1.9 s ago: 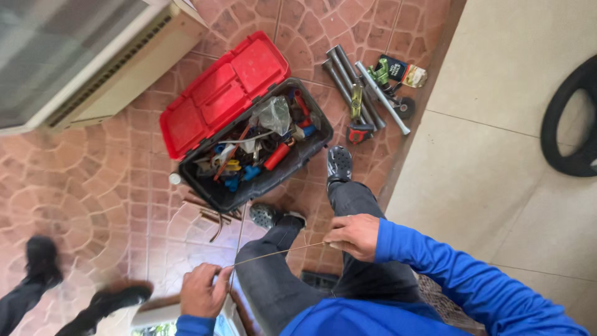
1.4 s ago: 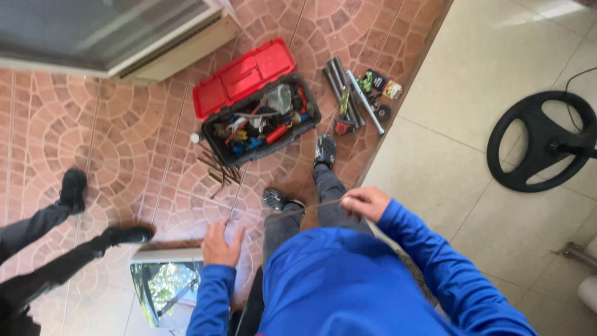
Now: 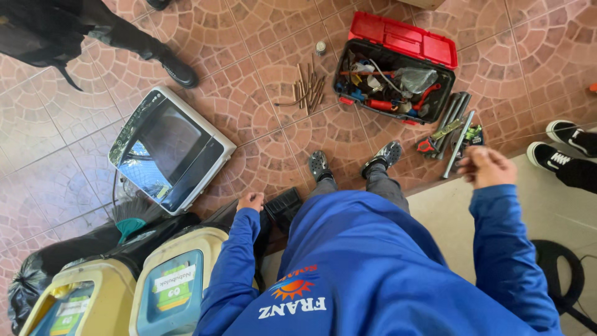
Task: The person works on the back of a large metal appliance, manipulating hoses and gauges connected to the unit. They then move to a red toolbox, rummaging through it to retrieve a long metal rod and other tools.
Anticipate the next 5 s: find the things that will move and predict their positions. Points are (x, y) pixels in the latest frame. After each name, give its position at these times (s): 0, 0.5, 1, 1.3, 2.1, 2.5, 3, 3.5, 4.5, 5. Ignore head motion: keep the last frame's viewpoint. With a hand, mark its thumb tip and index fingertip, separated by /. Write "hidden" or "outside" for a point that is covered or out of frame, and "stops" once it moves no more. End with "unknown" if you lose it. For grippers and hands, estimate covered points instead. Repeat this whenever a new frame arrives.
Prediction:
long thin metal rod: hidden hidden hidden hidden hidden (314, 118) (307, 103) (308, 105) (334, 160) (333, 168)
left hand: (262, 192)/(260, 195) (265, 190)/(263, 193) (257, 157)/(253, 161) (255, 161)/(252, 164) (343, 148)/(339, 161) (316, 125)/(317, 129) (313, 111)/(312, 114) (313, 114)/(311, 115) (309, 166)/(308, 167) (311, 160)/(306, 161)
right hand: (478, 146)/(468, 149) (459, 159)/(452, 160) (453, 150)/(450, 155) (453, 133)/(460, 138) (377, 159)/(376, 162) (337, 165)/(333, 167) (338, 187)/(330, 192) (338, 188)/(330, 193) (356, 158)/(357, 153) (359, 179)/(358, 179)

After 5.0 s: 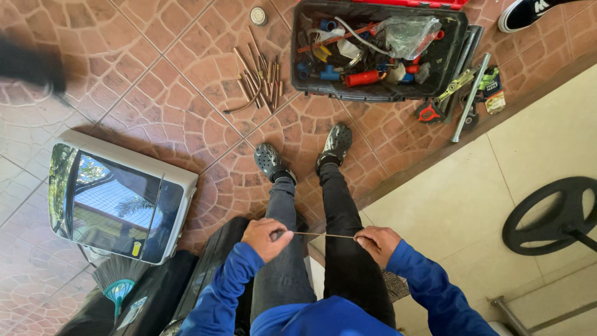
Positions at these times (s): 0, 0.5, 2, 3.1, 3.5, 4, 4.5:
long thin metal rod: (322, 234) (385, 128) (361, 129) (353, 112) (355, 125) (290, 105) (219, 83)
left hand: (289, 236)/(284, 234) (238, 233)/(230, 226) (124, 271)/(127, 265) (159, 261)/(158, 255) (185, 258)/(183, 253) (246, 192)/(243, 183) (232, 103)/(243, 108)
right hand: (360, 240)/(358, 237) (383, 170)/(384, 166) (357, 176)/(357, 172) (350, 152)/(349, 152) (355, 157)/(353, 159) (296, 178)/(294, 179) (335, 105)/(338, 103)

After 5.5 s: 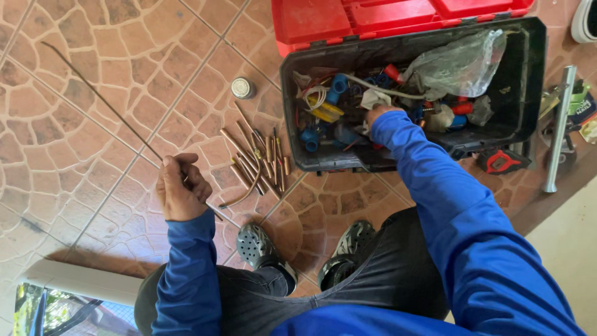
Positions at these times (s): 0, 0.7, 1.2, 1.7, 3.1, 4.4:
long thin metal rod: (133, 132) (136, 132) (307, 93) stops
yellow folding hex key set: (326, 111) (326, 111) (316, 108) (340, 139) stops
white tube with red label: (376, 98) (376, 98) (376, 98) (376, 98) (364, 100) (384, 110)
left hand: (163, 160)/(192, 161) (172, 166)/(199, 166) (297, 122)/(290, 105) (291, 122)/(293, 107) stops
right hand: (373, 141)/(374, 125) (352, 138)/(344, 107) (327, 131)/(323, 117) (351, 151)/(338, 132) (381, 91)/(386, 69) (342, 130)/(332, 113)

